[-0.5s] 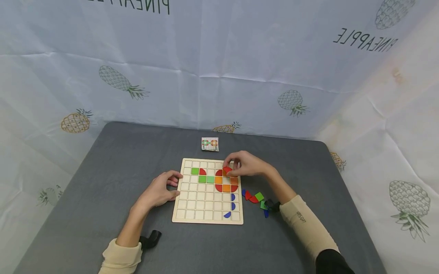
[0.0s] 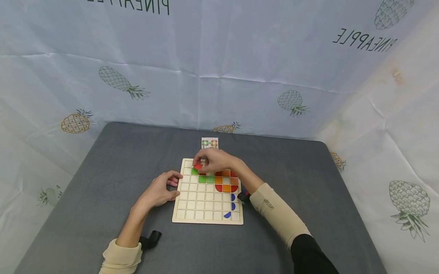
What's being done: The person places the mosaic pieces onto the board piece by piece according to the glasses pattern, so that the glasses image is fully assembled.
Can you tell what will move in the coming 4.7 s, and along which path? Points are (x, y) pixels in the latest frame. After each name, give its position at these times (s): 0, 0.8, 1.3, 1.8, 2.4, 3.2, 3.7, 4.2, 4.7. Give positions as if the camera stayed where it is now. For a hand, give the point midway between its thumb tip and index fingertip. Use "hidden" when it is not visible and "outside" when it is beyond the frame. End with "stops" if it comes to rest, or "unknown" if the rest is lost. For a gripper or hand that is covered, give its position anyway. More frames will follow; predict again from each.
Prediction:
red quarter-circle tile: (198, 167) (187, 172) stops
lime green square tile: (259, 197) (259, 197) (259, 197) (259, 197) (259, 196) (259, 191) (254, 186) (227, 179) (198, 176)
right hand: (195, 170) (185, 173) (192, 169) (223, 175) (257, 197) (260, 195) (254, 189) (226, 182) (196, 179)

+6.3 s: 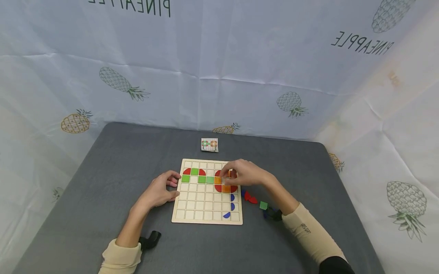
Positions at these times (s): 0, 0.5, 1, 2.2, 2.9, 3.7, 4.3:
red quarter-circle tile: (248, 196) (248, 196) (248, 193) (245, 184) (211, 179) (185, 186) (185, 186)
right hand: (222, 183) (245, 196) (247, 196) (247, 187) (211, 181) (183, 186) (182, 188)

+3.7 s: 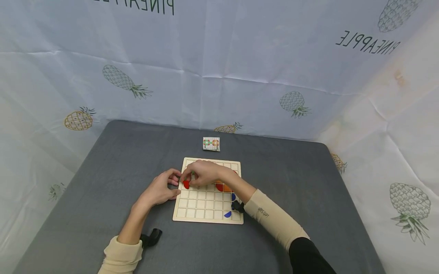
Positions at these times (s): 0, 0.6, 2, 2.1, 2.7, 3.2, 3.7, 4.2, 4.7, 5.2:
green square tile: (265, 205) (265, 205) (265, 205) (265, 205) (265, 203) (264, 197) (259, 193) (230, 185) (202, 185) (194, 186)
right hand: (184, 184) (183, 186) (242, 195) (250, 200) (263, 206) (265, 201) (259, 198) (229, 189) (201, 189) (192, 189)

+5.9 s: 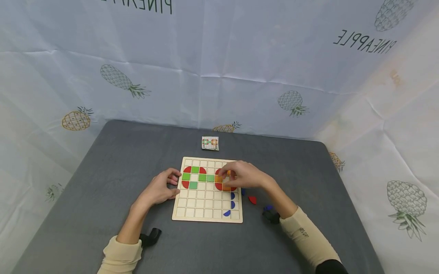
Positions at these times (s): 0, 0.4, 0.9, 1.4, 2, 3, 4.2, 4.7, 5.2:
red quarter-circle tile: (252, 200) (252, 200) (253, 200) (251, 200) (250, 193) (204, 186) stops
right hand: (221, 183) (244, 195) (254, 204) (253, 205) (250, 197) (202, 188) (236, 189) (244, 194) (238, 190)

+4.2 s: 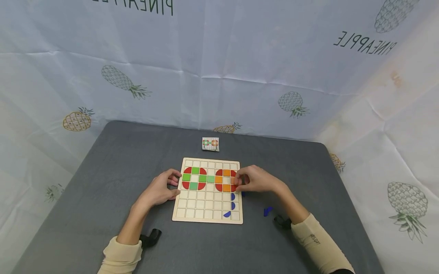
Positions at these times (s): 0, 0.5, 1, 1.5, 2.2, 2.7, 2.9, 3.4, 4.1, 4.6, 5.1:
blue semicircle tile: hidden (244, 191) (240, 186) (209, 183) (187, 191) (185, 194) stops
right hand: (236, 190) (244, 195) (238, 191) (208, 187) (185, 196) (184, 198) (185, 197) (185, 194) (227, 190) (262, 215) (265, 217)

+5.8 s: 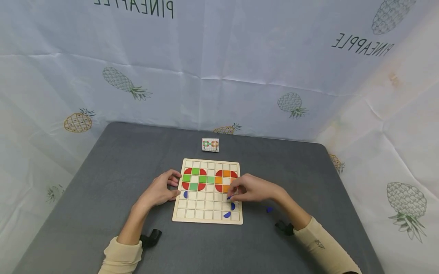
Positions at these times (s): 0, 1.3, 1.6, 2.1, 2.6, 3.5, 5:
blue semicircle tile: (229, 199) (184, 205) stops
blue semicircle tile: (270, 209) (270, 209) (270, 209) (270, 209) (270, 209) (270, 209) (207, 205)
right hand: (229, 203) (181, 206) (182, 199) (192, 194) (228, 195) (270, 213) (207, 209)

